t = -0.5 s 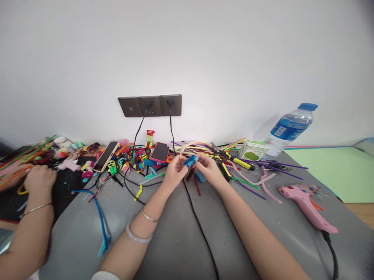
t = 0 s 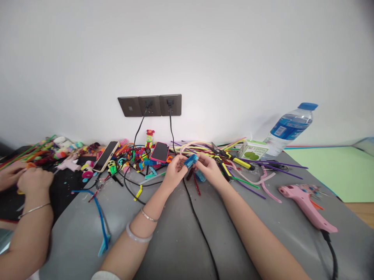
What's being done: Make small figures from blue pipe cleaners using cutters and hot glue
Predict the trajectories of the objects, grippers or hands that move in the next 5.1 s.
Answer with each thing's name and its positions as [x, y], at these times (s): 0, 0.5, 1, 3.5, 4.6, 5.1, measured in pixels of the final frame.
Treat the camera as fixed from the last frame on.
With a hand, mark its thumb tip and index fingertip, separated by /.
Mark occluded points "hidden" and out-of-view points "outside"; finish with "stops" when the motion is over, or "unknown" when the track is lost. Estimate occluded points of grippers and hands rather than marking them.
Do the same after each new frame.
pink hot glue gun: [304, 202] [304, 202] [304, 202] [351, 194] [219, 162] [219, 162]
right hand: [191, 161]/[193, 163] [191, 160]/[193, 163] [191, 160]/[193, 162] [346, 193]/[316, 195] [222, 170]/[216, 179] [221, 170]/[218, 184]

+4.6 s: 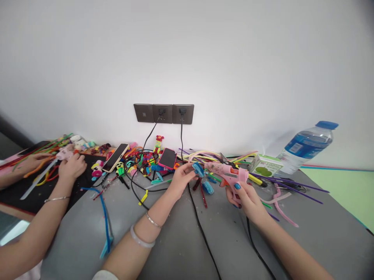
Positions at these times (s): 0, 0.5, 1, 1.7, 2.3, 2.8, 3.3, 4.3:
folded blue pipe cleaner piece: [198, 170] [198, 170] [198, 169] [198, 169] [196, 167] [197, 168] [195, 166] [191, 164]
left hand: [199, 170]/[197, 165] [198, 170]/[198, 165] [198, 169]/[197, 165] [198, 169]/[197, 164] [196, 168]/[195, 163] [197, 169]/[196, 164] [194, 167]/[193, 161] [191, 165]/[189, 160]
right hand: [234, 183]/[226, 192] [232, 182]/[228, 196] [231, 183]/[226, 195] [232, 185]/[227, 196] [232, 186]/[231, 200] [233, 186]/[229, 197] [232, 187]/[235, 203] [231, 186]/[234, 202]

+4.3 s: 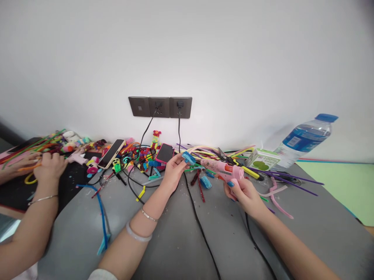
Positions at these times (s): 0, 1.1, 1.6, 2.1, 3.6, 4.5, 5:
pink hot glue gun: [226, 170] [225, 169] [225, 169] [300, 168] [306, 211] stops
right hand: [228, 180]/[231, 196] [228, 180]/[224, 190] [228, 179]/[222, 185] [299, 185]/[273, 180] [264, 183]/[256, 179] [210, 159]/[208, 157] [209, 159]/[209, 161]

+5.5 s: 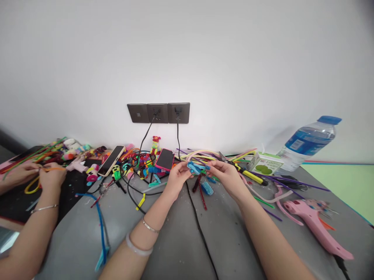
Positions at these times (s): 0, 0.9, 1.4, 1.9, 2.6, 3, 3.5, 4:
right hand: [205, 166]/[204, 167] [202, 166]/[202, 168] [203, 167]/[202, 170] [202, 168]/[202, 171] [203, 169]/[201, 165] [201, 172]/[197, 165] stops

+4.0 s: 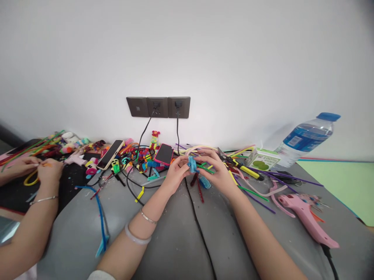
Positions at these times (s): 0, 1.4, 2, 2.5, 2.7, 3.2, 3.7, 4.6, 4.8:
folded blue pipe cleaner piece: [192, 164] [192, 164] [192, 163] [192, 164] [192, 163] [194, 164] [195, 165] [198, 168] [197, 169]
right hand: [197, 167]/[193, 160] [199, 167]/[196, 160] [197, 167]/[195, 160] [196, 168]/[194, 161] [198, 166]/[196, 160] [199, 165]/[200, 155] [204, 161]/[204, 148] [202, 165]/[197, 159] [202, 167]/[198, 162]

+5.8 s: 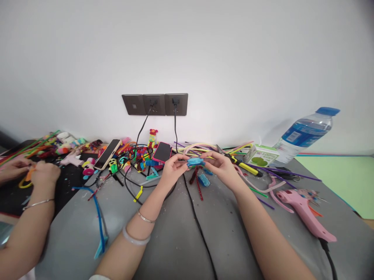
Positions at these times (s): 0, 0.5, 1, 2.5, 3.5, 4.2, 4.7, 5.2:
right hand: [202, 162]/[201, 159] [199, 163]/[199, 161] [201, 162]/[201, 150] [214, 150]/[210, 153] [214, 150]/[211, 151] [217, 149]/[216, 152] [217, 149]/[217, 158] [208, 155]/[207, 144]

